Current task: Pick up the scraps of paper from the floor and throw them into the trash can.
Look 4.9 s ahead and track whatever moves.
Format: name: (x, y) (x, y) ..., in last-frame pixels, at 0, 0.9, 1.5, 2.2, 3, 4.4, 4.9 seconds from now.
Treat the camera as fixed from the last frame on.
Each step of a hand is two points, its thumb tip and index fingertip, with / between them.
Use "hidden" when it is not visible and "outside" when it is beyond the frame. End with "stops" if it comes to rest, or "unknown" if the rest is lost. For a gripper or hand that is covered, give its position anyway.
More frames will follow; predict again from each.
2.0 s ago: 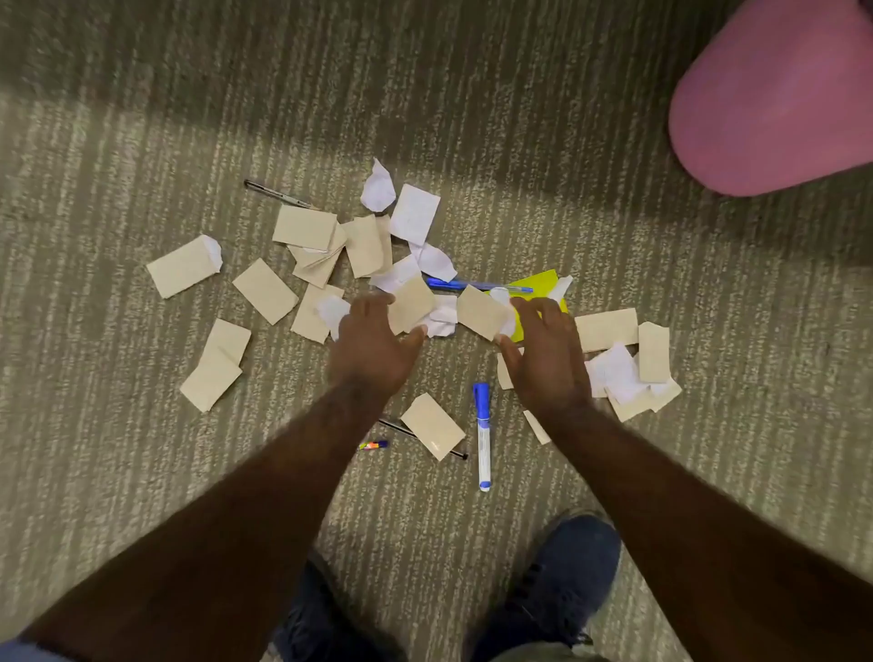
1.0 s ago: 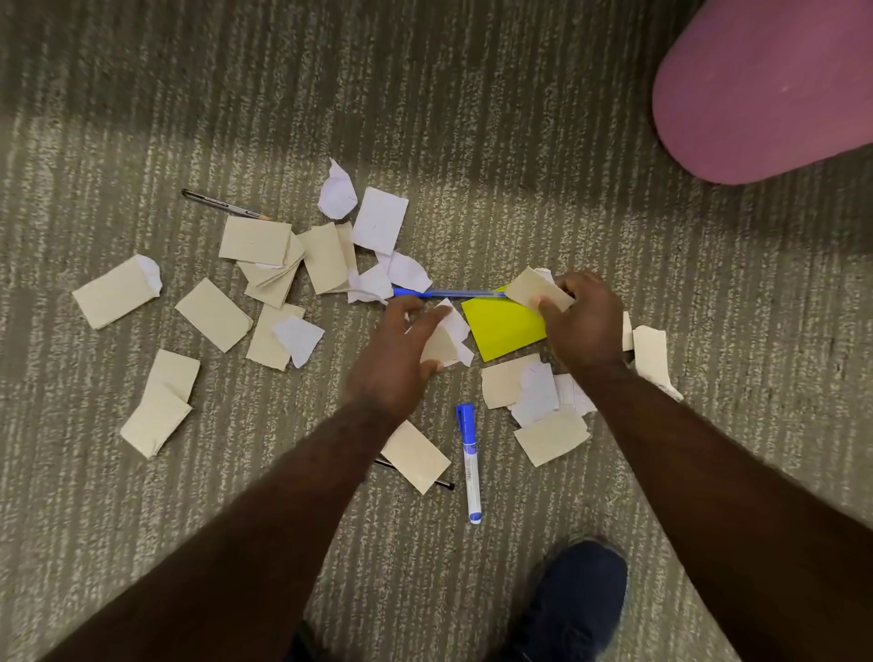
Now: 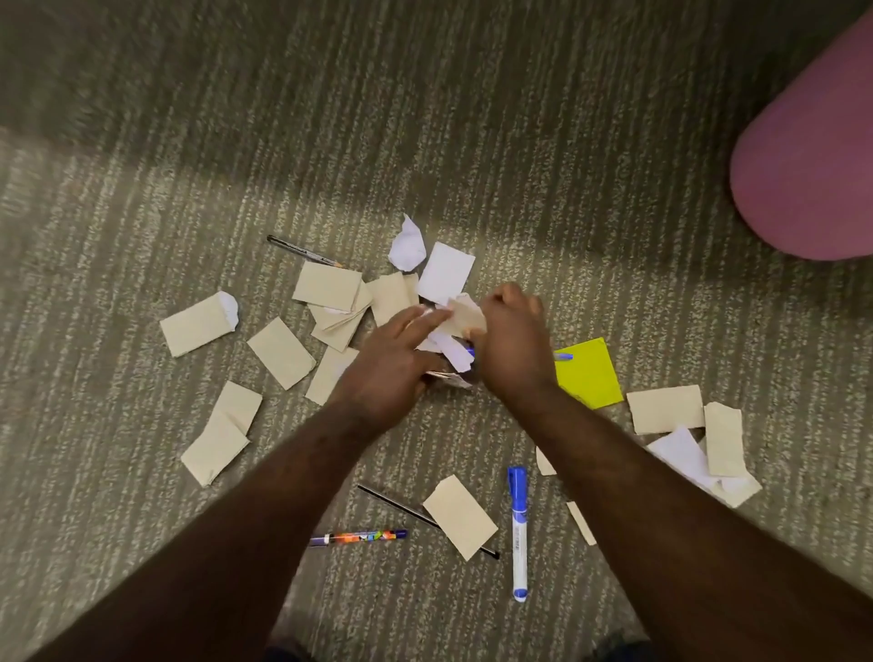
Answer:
bunch of beige and white paper scraps: (447, 371) (399, 316) (411, 322) (416, 260) (436, 258) hidden hidden
bunch of beige and white paper scraps: (465, 317) (465, 245) (425, 232) (492, 282) (592, 278) hidden hidden
left hand: (424, 388)/(448, 374) (389, 333)/(401, 324) (403, 337)/(397, 322) (410, 283)/(406, 247) (461, 280)/(435, 275) (631, 420)/(658, 410) (596, 475)/(578, 426)
right hand: (477, 331)/(483, 316) (464, 255)/(468, 240) (425, 243)/(431, 215) (483, 296)/(492, 291) (564, 287)/(579, 280) (774, 505)/(781, 478) (605, 503)/(635, 496)

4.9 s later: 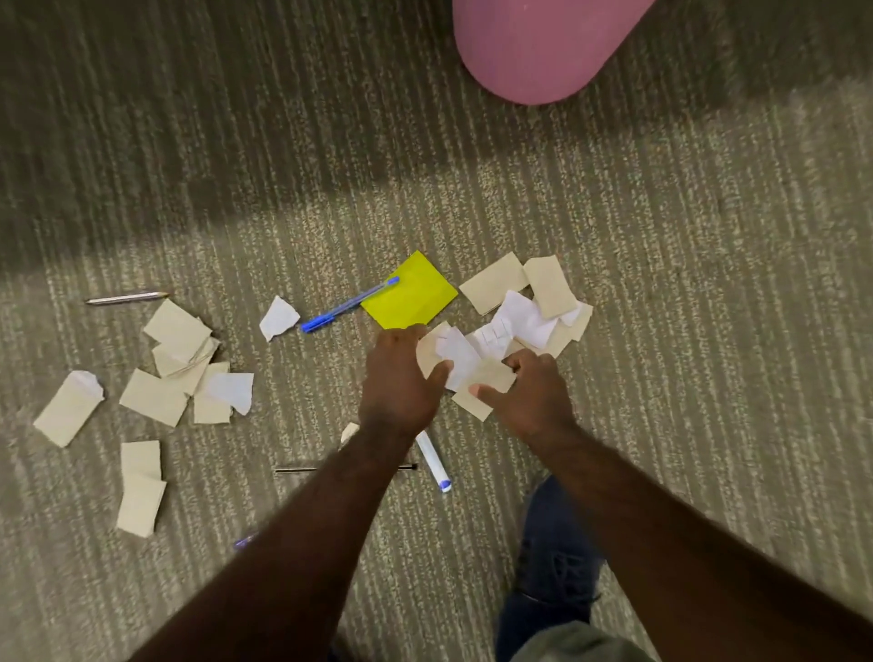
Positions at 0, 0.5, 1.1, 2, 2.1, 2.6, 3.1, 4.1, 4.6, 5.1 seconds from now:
bunch of beige and white paper scraps: (447, 355) (479, 371) (494, 378) (478, 362) (474, 367) (465, 382) (426, 378) (369, 440) (270, 404) (297, 323)
bunch of beige and white paper scraps: (484, 388) (552, 345) (540, 314) (569, 337) (523, 353) (515, 344) (485, 308) (431, 396) (419, 383) (359, 380)
left hand: (451, 365)/(426, 334) (467, 372)/(453, 358) (473, 391)/(489, 367) (465, 379)/(468, 336) (462, 378)/(464, 338) (443, 387)/(468, 372) (397, 391)/(407, 366) (363, 464)/(351, 434) (274, 409)/(237, 379) (285, 334)/(283, 290)
right hand: (475, 383)/(503, 366) (559, 334)/(575, 337) (527, 323)/(560, 278) (559, 345)/(558, 324) (532, 360)/(526, 341) (529, 351)/(528, 319) (509, 317)/(489, 259) (451, 403)/(449, 376) (427, 391)/(437, 379) (366, 394)/(364, 380)

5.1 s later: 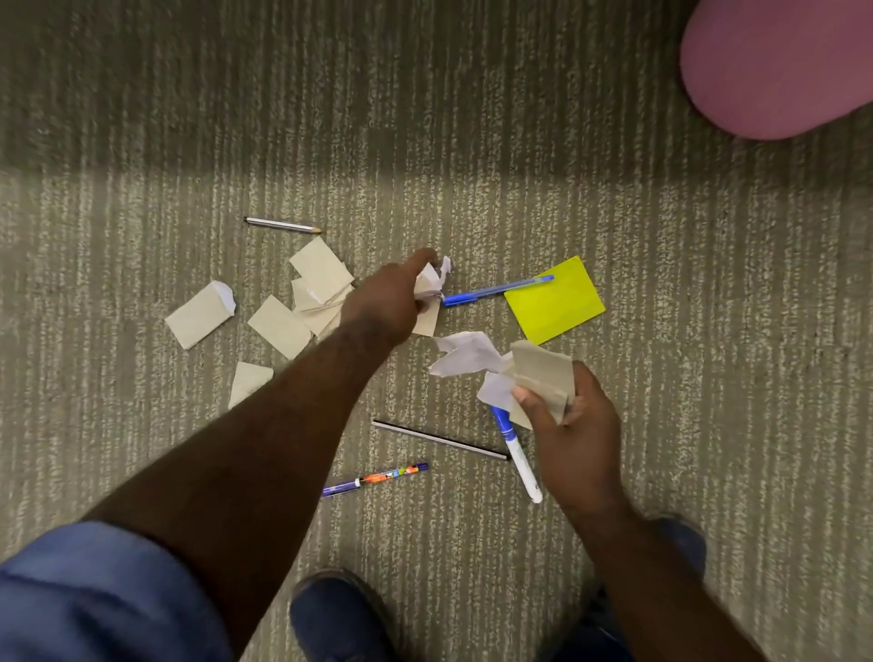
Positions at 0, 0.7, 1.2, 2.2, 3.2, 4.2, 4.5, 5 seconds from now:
bunch of beige and white paper scraps: (428, 293) (376, 318) hidden outside hidden hidden hidden hidden
bunch of beige and white paper scraps: (518, 373) (543, 385) hidden outside hidden hidden hidden hidden
bunch of beige and white paper scraps: (340, 340) (340, 340) (340, 340) (340, 340) (340, 340) (354, 329) (330, 347) (260, 399)
bunch of beige and white paper scraps: hidden (438, 282) (438, 282) (438, 282) (438, 282) (371, 275) (310, 288) (298, 280)
left hand: (423, 302)/(433, 259) (372, 317)/(367, 300) unknown
right hand: (516, 388)/(532, 376) (539, 403)/(564, 385) unknown

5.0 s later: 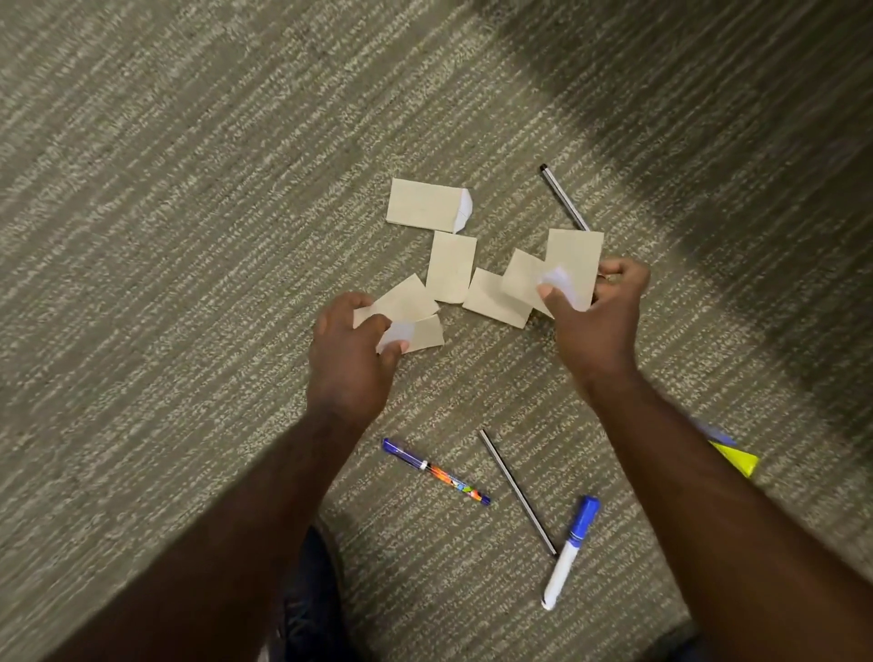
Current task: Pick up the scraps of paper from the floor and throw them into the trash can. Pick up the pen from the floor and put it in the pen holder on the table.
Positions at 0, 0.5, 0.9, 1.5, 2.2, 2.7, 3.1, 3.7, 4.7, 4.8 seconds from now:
blue ballpoint pen: (713, 434) (713, 434) (713, 434) (713, 434) (713, 434) (713, 434) (713, 434) (713, 434) (713, 434) (652, 415)
bunch of beige and white paper scraps: (405, 322) (417, 319) (362, 300) (430, 224) (545, 275) outside outside hidden hidden hidden
bunch of beige and white paper scraps: (559, 274) (487, 311) (497, 311) (451, 299) (702, 381) outside outside hidden hidden hidden
left hand: (395, 345)/(383, 330) (410, 339)/(412, 314) (360, 311)/(342, 277) (416, 243)/(413, 206) (552, 297)/(531, 256) outside outside outside (461, 434)/(469, 404) (463, 469)/(467, 434)
right hand: (544, 284)/(596, 267) (495, 317)/(505, 307) (502, 302)/(507, 285) (463, 299)/(470, 284) (703, 383)/(712, 390) outside outside outside (657, 437)/(664, 425) (657, 436)/(665, 421)

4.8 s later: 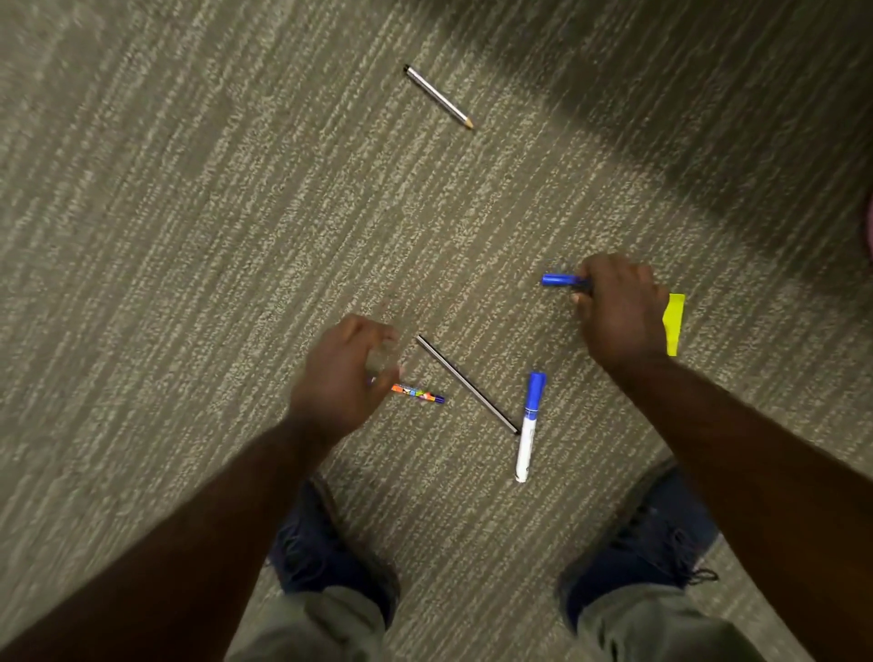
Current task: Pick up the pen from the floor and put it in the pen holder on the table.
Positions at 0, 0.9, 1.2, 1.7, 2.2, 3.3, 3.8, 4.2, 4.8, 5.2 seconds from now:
blue ballpoint pen: (576, 283) (508, 263) (375, 313) (293, 205) (296, 255) hidden hidden hidden hidden hidden
multicolored pen with purple cap: (402, 389) (383, 277) (398, 261) (298, 200) (302, 252) hidden hidden hidden hidden hidden
short striped pencil: (439, 97) (439, 97) (439, 97) (439, 97) (461, 250) hidden hidden hidden hidden hidden
left hand: (397, 368)/(396, 339) (368, 285)/(386, 291) (375, 225)/(411, 279) (295, 211)/(316, 230) (304, 263)/(324, 280) unknown
right hand: (580, 298)/(584, 282) (497, 269)/(497, 259) (409, 282)/(373, 272) (442, 131)/(431, 96) (463, 263)/(452, 237) unknown

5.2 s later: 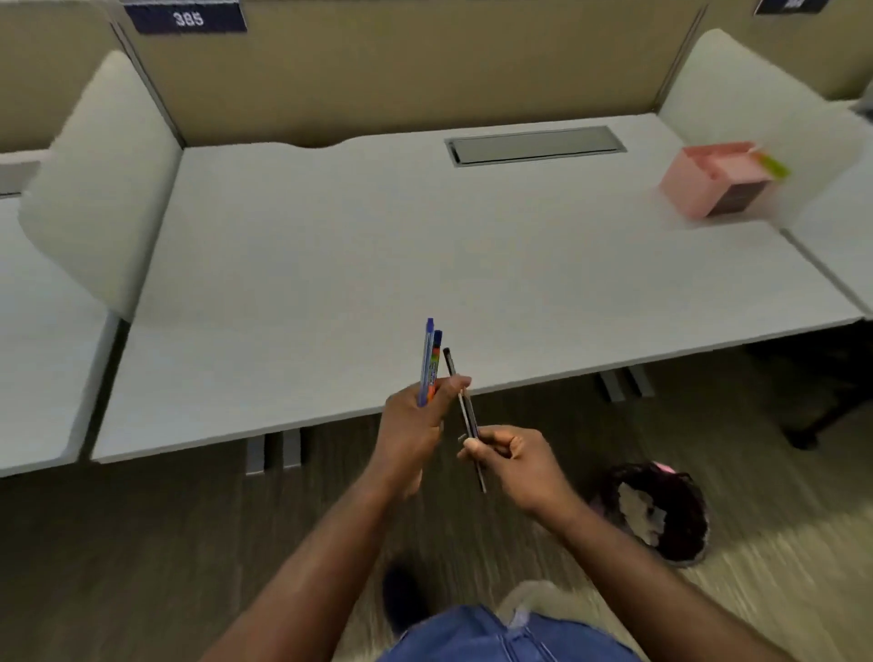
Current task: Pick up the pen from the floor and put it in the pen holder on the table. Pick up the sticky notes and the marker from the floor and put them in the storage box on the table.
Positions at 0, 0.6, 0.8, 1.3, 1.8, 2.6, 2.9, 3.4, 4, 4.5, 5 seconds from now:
blue ballpoint pen: (426, 364) (505, 240) (554, 212) (606, 166) (591, 174) (631, 177) (639, 198) (758, 147) (726, 164) stops
multicolored pen with purple cap: (434, 367) (510, 242) (559, 213) (611, 168) (596, 175) (629, 185) (638, 201) (762, 151) (737, 173) stops
short striped pencil: (467, 420) (654, 276) (684, 245) (766, 163) (723, 146) (710, 159) (710, 159) (710, 159) (710, 159) (710, 159) hidden
long dark striped pencil: (467, 416) (649, 272) (679, 241) (764, 160) (717, 143) stops
left hand: (457, 375)/(464, 384) (517, 250)/(525, 260) (566, 221)/(574, 233) (616, 175)/(622, 187) (600, 183)/(607, 193) (638, 182)/(637, 201) (655, 170)/(652, 193) (569, 241)/(537, 209) (551, 242)/(527, 201) (550, 244)/(533, 197) (564, 360)/(564, 313)
right hand: (468, 443)/(459, 438) (632, 288)/(628, 288) (664, 258)/(662, 257) (741, 163)/(741, 167) (711, 150)/(714, 157) (645, 185)/(636, 162) (650, 198)/(646, 190) (744, 151)/(746, 156) (732, 175)/(760, 161) (692, 235)/(711, 217) (656, 436)/(693, 411)

